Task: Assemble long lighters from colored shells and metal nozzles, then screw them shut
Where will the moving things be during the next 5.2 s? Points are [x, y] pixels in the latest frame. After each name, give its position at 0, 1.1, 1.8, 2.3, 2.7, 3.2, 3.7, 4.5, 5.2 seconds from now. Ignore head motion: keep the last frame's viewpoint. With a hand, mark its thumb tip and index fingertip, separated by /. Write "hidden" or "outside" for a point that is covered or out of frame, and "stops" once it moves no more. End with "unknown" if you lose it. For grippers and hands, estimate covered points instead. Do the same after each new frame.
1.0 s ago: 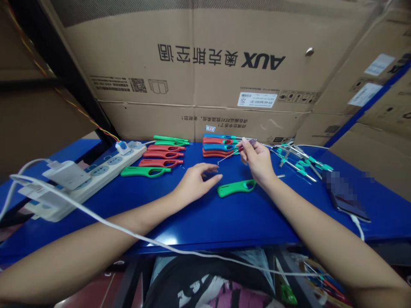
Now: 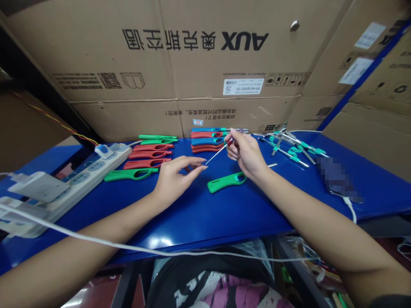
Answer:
small red-handled screwdriver: [224, 146] [224, 149] [220, 148] [223, 155] [220, 157] [221, 156] [220, 158] [216, 159] [223, 151]
green long lighter: [231, 180] [231, 180] [231, 180] [231, 180] [231, 180] [231, 180] [224, 183] [217, 183] [224, 182]
left hand: [206, 167]/[206, 163] [209, 171]/[210, 159] [215, 178]/[214, 165] [214, 182]/[216, 169] [214, 182]/[218, 171] [219, 190]/[218, 167] [218, 193]/[220, 178] [216, 192]/[218, 179] [216, 179]/[216, 179]
right hand: [230, 125]/[227, 141] [230, 125]/[225, 143] [208, 156]/[207, 135] [216, 158]/[212, 143] [215, 164]/[207, 144] [219, 159]/[212, 135] [218, 161]/[209, 138] [214, 161]/[204, 144] [218, 154]/[216, 133]

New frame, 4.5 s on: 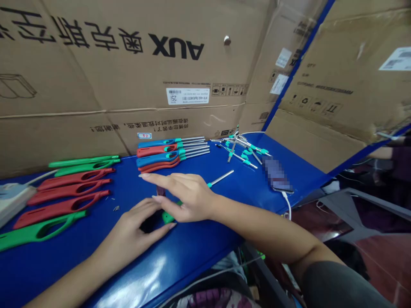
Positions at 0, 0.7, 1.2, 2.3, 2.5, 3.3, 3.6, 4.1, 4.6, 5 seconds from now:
small red-handled screwdriver: [161, 194] [170, 181] [169, 183] [162, 197] [160, 199] [159, 198] [159, 203] [160, 199] [164, 201] [162, 204]
green long lighter: [170, 216] [179, 212] [179, 212] [177, 213] [177, 213] [179, 213] stops
left hand: [172, 224]/[173, 208] [168, 211]/[170, 210] [171, 214]/[169, 212] [173, 227]/[177, 207] stops
right hand: [157, 199]/[141, 179] [164, 186]/[157, 161] [157, 193]/[159, 164] [157, 203]/[144, 184] [157, 205]/[143, 186] [156, 201]/[144, 186] [160, 196]/[139, 188] [156, 202]/[147, 191] [154, 208]/[147, 196] [155, 207]/[146, 196]

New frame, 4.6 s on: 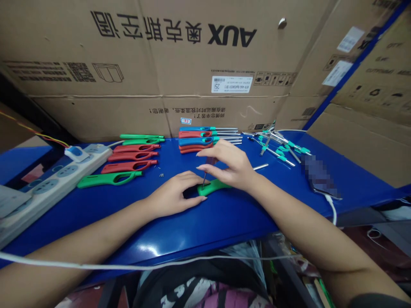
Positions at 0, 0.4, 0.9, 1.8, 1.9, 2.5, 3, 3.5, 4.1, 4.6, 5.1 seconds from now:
small red-handled screwdriver: [207, 167] [206, 168] [202, 169] [203, 167] [206, 170] [203, 170] [203, 170] [206, 169] [201, 173] stops
left hand: [205, 198]/[212, 185] [205, 198]/[213, 185] [205, 198]/[212, 187] [205, 199]/[212, 186] [205, 199]/[212, 185] [205, 199]/[212, 187] [206, 199]/[212, 187] [208, 197]/[209, 187] [206, 196]/[204, 191] stops
right hand: [199, 170]/[194, 160] [201, 169]/[193, 160] [203, 164]/[187, 160] [200, 166]/[191, 159] [199, 170]/[197, 164] [203, 168]/[189, 162] [205, 166]/[189, 160] [199, 171]/[196, 165] [200, 169]/[191, 172] [200, 172]/[186, 169] [203, 169]/[189, 173]

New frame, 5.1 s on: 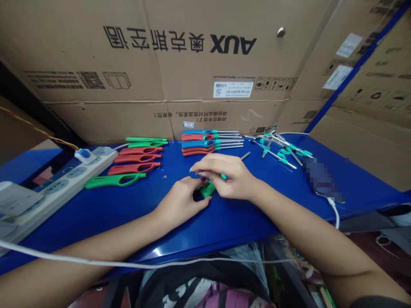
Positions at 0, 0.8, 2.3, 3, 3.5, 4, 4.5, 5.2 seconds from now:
small red-handled screwdriver: [204, 178] [274, 129] [248, 145] [252, 139] [252, 138] [246, 138] [240, 142] [239, 143]
green long lighter: [211, 187] [207, 163] [205, 129] stops
green lighter shell half: [143, 139] [143, 139] [143, 139] [156, 138] [153, 137] [156, 139] [154, 136] [169, 99]
left hand: [206, 196]/[206, 193] [188, 165]/[193, 158] [188, 131]/[188, 126] [160, 138]/[156, 136] [149, 137]/[149, 139] [154, 141]/[153, 139] [150, 139]/[146, 138] [155, 98]/[146, 98]
right hand: [205, 171]/[191, 175] [272, 128]/[272, 127] [249, 155]/[244, 150] [249, 141]/[247, 139] [248, 139]/[244, 136] [241, 138]/[236, 134] [236, 142]/[231, 138] [233, 143]/[228, 138]

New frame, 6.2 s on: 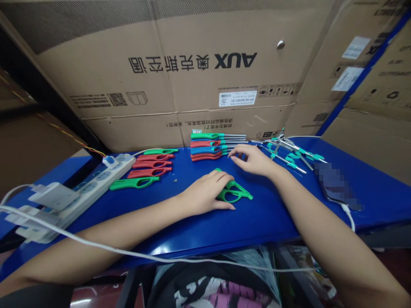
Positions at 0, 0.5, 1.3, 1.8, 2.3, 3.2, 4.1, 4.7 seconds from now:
small red-handled screwdriver: [243, 155] [261, 154] stops
green lighter shell half: [232, 186] [214, 179] [216, 182] [217, 175] [218, 175] [223, 174] stops
green lighter shell half: [229, 195] [220, 193] [218, 190] [219, 178] [221, 186] [225, 189] [223, 187] [219, 186]
left hand: [235, 211]/[235, 183] [218, 201]/[221, 189] [216, 196]/[218, 184] [212, 192]/[215, 175] [212, 194]/[216, 174] [214, 195]/[217, 185] [212, 192]/[216, 186] [209, 191]/[214, 182]
right hand: [233, 159]/[229, 160] [231, 208]/[224, 197] [229, 197]/[230, 193] [225, 175]/[226, 174] [225, 180]/[230, 180] [252, 150]/[246, 146] [281, 147]/[280, 144] [272, 155]/[276, 145]

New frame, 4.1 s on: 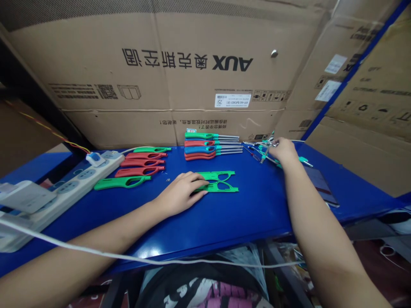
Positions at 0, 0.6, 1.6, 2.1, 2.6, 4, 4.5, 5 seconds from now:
green lighter shell half: [216, 187] [213, 186] [213, 187] [213, 186] [213, 186] [230, 183] stops
metal nozzle with teal collar: [270, 147] [265, 151] [273, 151] [273, 162] [273, 159] [272, 158] stops
left hand: [206, 192]/[210, 186] [204, 191]/[208, 182] [204, 191]/[207, 184] [205, 191]/[208, 184] [204, 192]/[208, 185] [257, 143]/[262, 142] [261, 136]/[258, 133] [261, 144]/[264, 144]
right hand: [271, 150]/[270, 146] [262, 157]/[266, 148] [269, 133]/[272, 137] [268, 137]/[264, 146] [269, 150]/[269, 151] [268, 143]/[266, 149] [275, 142]/[273, 146] [271, 139]/[267, 146]

